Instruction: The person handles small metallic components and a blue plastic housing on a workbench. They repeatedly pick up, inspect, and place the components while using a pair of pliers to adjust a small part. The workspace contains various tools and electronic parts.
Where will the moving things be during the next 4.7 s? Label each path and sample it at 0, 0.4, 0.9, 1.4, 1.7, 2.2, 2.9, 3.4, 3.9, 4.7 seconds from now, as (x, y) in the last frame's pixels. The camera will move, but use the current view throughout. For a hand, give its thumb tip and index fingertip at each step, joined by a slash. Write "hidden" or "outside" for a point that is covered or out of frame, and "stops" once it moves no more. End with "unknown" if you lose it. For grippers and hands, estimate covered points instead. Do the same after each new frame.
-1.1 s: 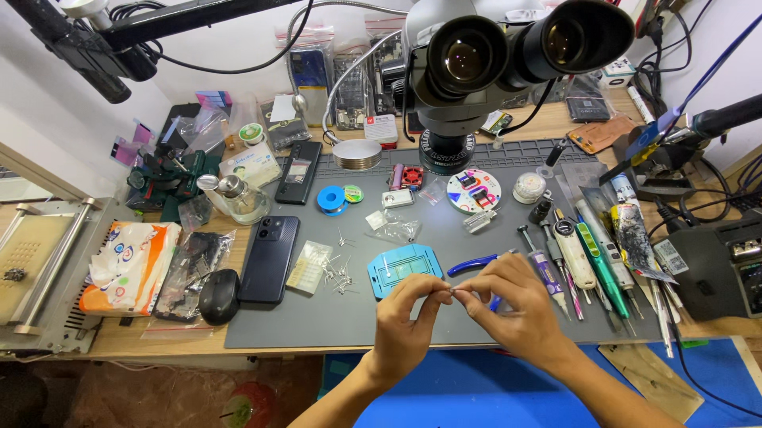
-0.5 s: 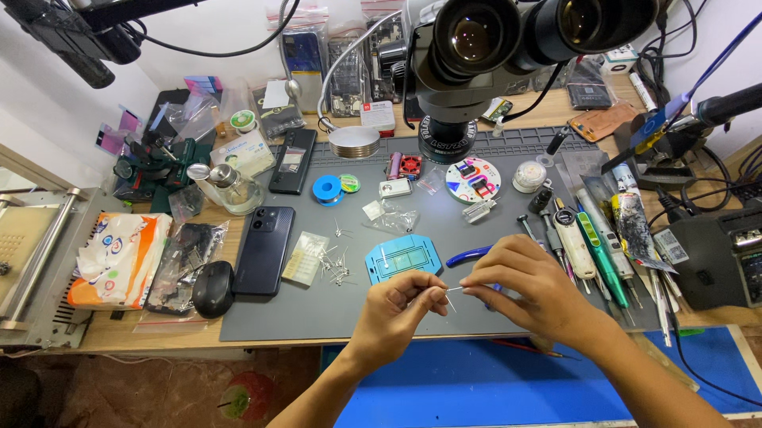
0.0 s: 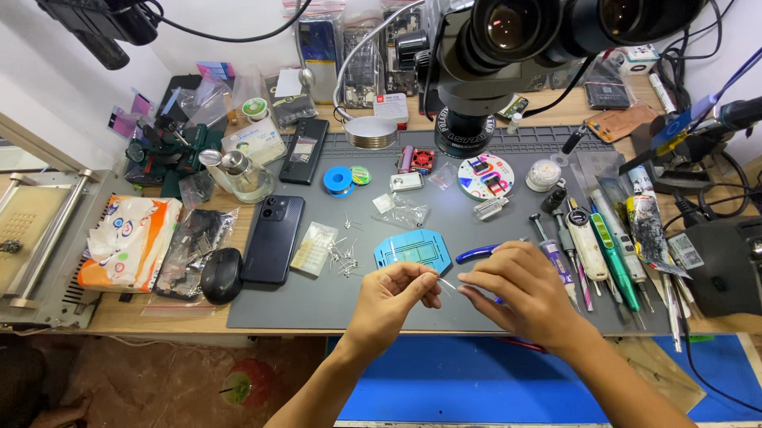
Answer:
small LED with thin metal leads: (444, 282) (446, 286) (447, 278) (443, 281) (442, 278) (442, 280) (433, 280) (438, 295) (435, 290) (427, 276)
left hand: (432, 277)/(438, 278) (440, 286)/(446, 282) (435, 284)/(437, 260) (436, 278)/(437, 281) (435, 275)/(439, 263) (435, 279)/(439, 272) (427, 277)/(432, 273) (428, 294)/(433, 290) (428, 287)/(434, 291) (418, 275)/(421, 275)
right hand: (461, 287)/(464, 277) (452, 288)/(459, 284) (453, 278)/(458, 291) (446, 279)/(445, 293) (442, 278)/(445, 288) (443, 281)/(452, 288) (442, 285)/(445, 278) (450, 295)/(450, 291) (444, 299)/(444, 289) (444, 270)/(443, 261)

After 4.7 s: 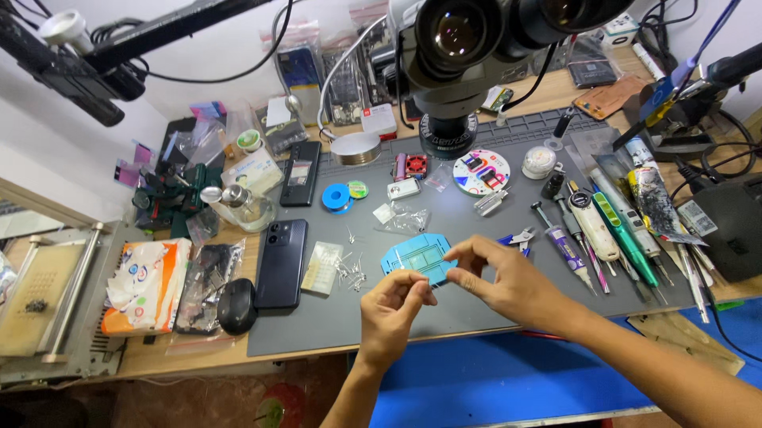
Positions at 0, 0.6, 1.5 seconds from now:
small LED with thin metal leads: (433, 283) (435, 287) (404, 269)
left hand: (424, 284)/(427, 283) (434, 289)/(433, 287) (398, 269)/(402, 263)
right hand: (449, 275)/(447, 265) (442, 289)/(450, 302) (410, 267)/(410, 268)

